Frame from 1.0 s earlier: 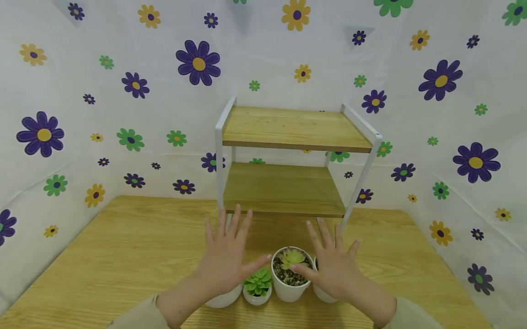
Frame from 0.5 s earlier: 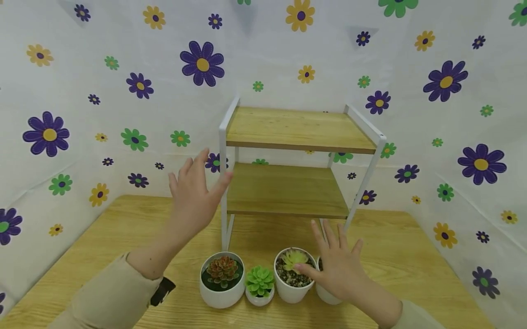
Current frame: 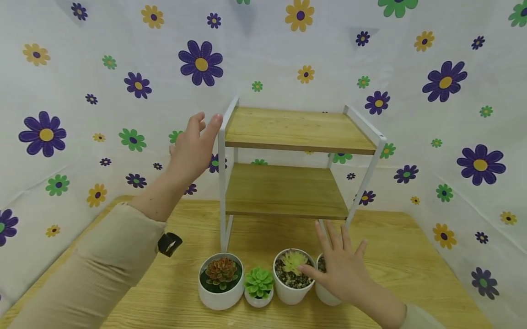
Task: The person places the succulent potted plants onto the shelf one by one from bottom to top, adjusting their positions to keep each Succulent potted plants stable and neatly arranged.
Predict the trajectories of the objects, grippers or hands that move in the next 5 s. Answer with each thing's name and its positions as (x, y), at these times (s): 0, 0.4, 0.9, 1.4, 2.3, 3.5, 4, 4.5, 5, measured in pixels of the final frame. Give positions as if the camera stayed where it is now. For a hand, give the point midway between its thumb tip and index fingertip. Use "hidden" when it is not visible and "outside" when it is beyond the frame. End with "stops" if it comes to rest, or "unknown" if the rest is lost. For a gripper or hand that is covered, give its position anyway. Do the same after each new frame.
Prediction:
green succulent in tapered white pot: (328, 287) (328, 287) (328, 287) (328, 287) (328, 287) (333, 275) (347, 271) (354, 243) (331, 210)
left hand: (206, 116) (211, 112) (222, 120) stops
right hand: (296, 237) (298, 237) (299, 237) (308, 234) (330, 256) (328, 268) (342, 260) (348, 234) (327, 200)

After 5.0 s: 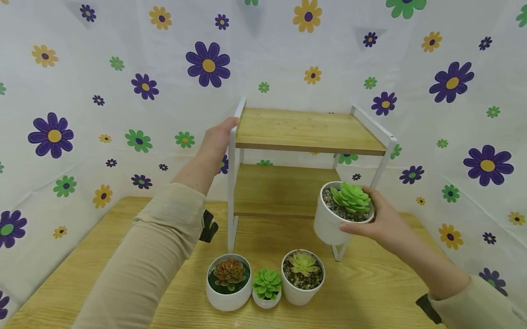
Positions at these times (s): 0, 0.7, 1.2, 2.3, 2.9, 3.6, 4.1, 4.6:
green succulent in tapered white pot: (343, 212) (294, 188) (273, 182) (269, 181) stops
right hand: (335, 201) (290, 178) (268, 172) (281, 178) (317, 212) (320, 251) (307, 260) (299, 262)

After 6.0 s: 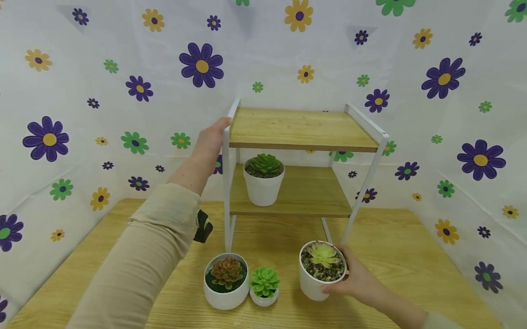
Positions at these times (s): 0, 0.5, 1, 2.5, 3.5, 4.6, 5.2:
yellow-green succulent in tapered white pot: (321, 270) (336, 256) (345, 228) (318, 181) stops
right hand: (314, 259) (328, 245) (335, 217) (313, 172) (306, 216) (257, 281) (266, 276)

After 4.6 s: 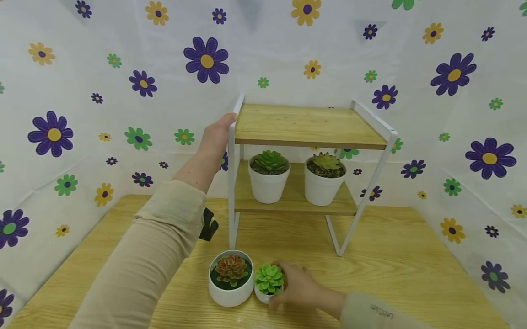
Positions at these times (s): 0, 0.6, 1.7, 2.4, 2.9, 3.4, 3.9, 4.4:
bright green succulent in small ribbed pot: (268, 283) (278, 280) (309, 193) (282, 114) (276, 112) stops
right hand: (261, 277) (270, 272) (299, 190) (274, 120) (268, 117) (274, 110) (303, 117) (305, 189)

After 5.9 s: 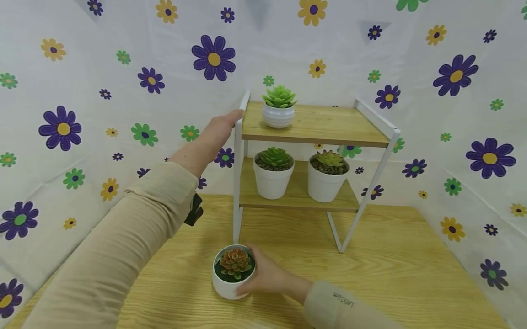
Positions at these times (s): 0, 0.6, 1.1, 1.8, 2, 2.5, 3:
reddish succulent in round white bowl pot: (234, 271) (261, 274) (304, 258) (360, 189) (371, 158) (358, 110) (344, 107)
right hand: (232, 261) (256, 263) (298, 246) (353, 182) (364, 151) (346, 107) (337, 102)

